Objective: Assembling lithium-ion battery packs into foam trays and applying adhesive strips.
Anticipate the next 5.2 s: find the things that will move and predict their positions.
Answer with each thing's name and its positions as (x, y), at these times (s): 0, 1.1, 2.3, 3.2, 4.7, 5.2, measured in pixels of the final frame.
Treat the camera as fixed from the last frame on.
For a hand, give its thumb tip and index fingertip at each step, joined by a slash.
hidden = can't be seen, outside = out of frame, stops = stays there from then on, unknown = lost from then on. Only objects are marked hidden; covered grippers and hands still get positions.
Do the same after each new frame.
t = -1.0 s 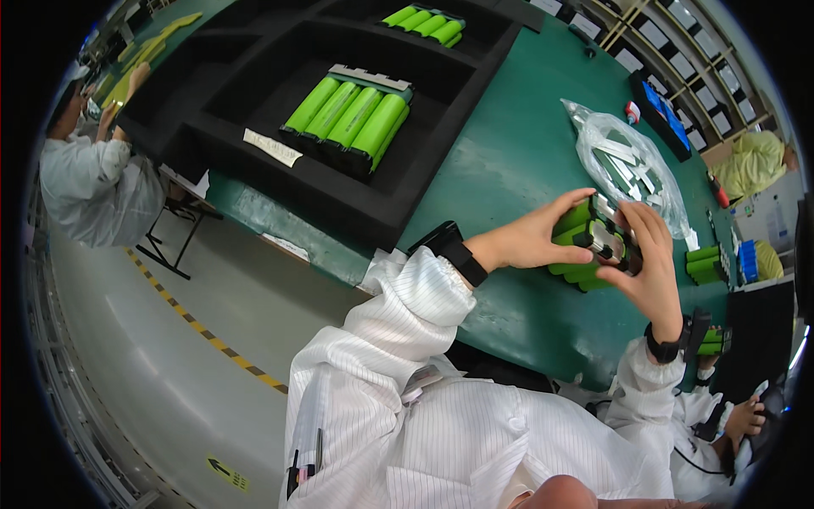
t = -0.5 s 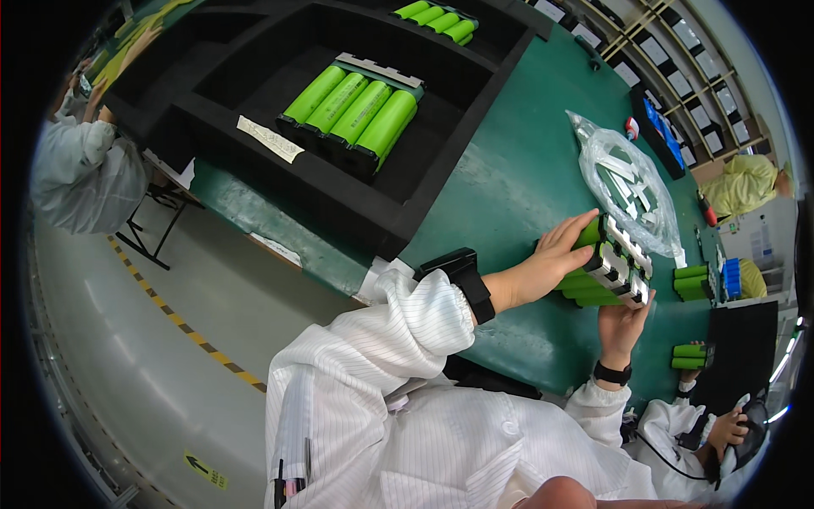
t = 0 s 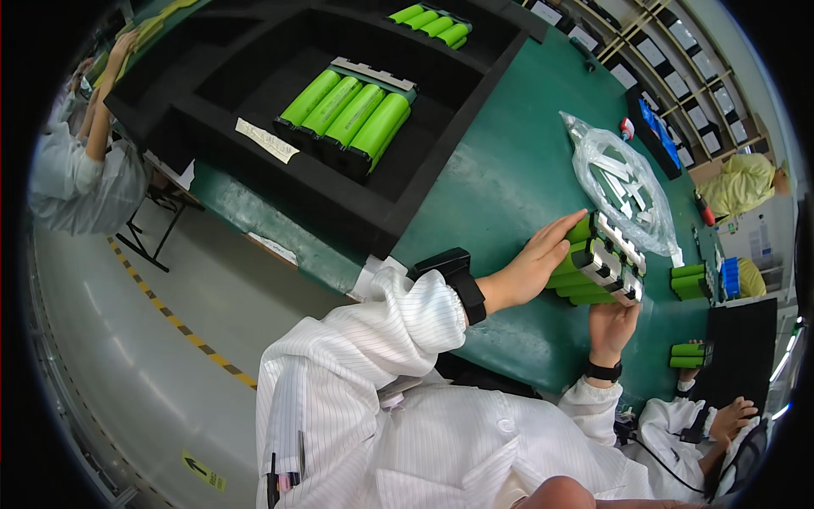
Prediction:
green-cell battery pack with metal tabs: (595, 263) (567, 246) (593, 264) (583, 261) (568, 241) (577, 226)
left hand: (571, 242)/(581, 211) (508, 206)/(519, 196) (579, 276)/(624, 192) (556, 284)/(596, 186) (521, 279)/(555, 228) (533, 247)/(556, 189)
right hand: (637, 295)/(631, 278) (620, 286)/(612, 248) (591, 290)/(642, 233) (567, 309)/(582, 267) (567, 271)/(590, 242) (577, 265)/(595, 249)

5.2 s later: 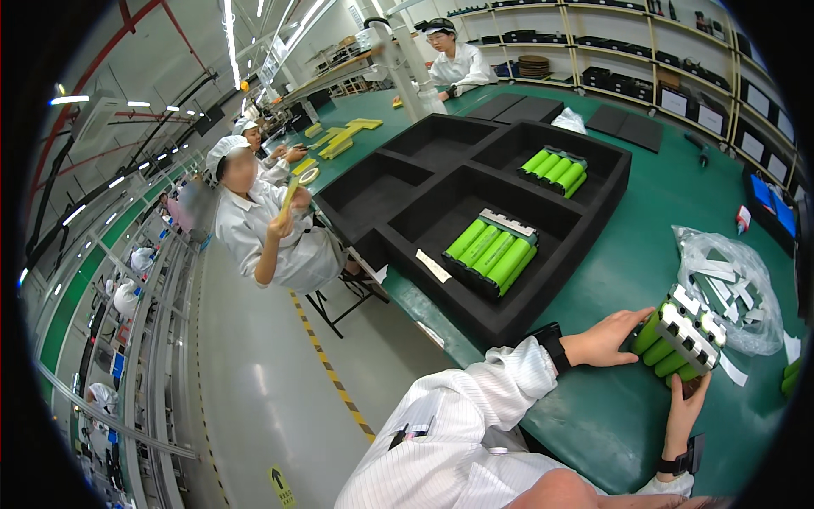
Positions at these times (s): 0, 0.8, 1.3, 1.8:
left hand: (631, 360)/(652, 304) (635, 352)/(644, 326) stops

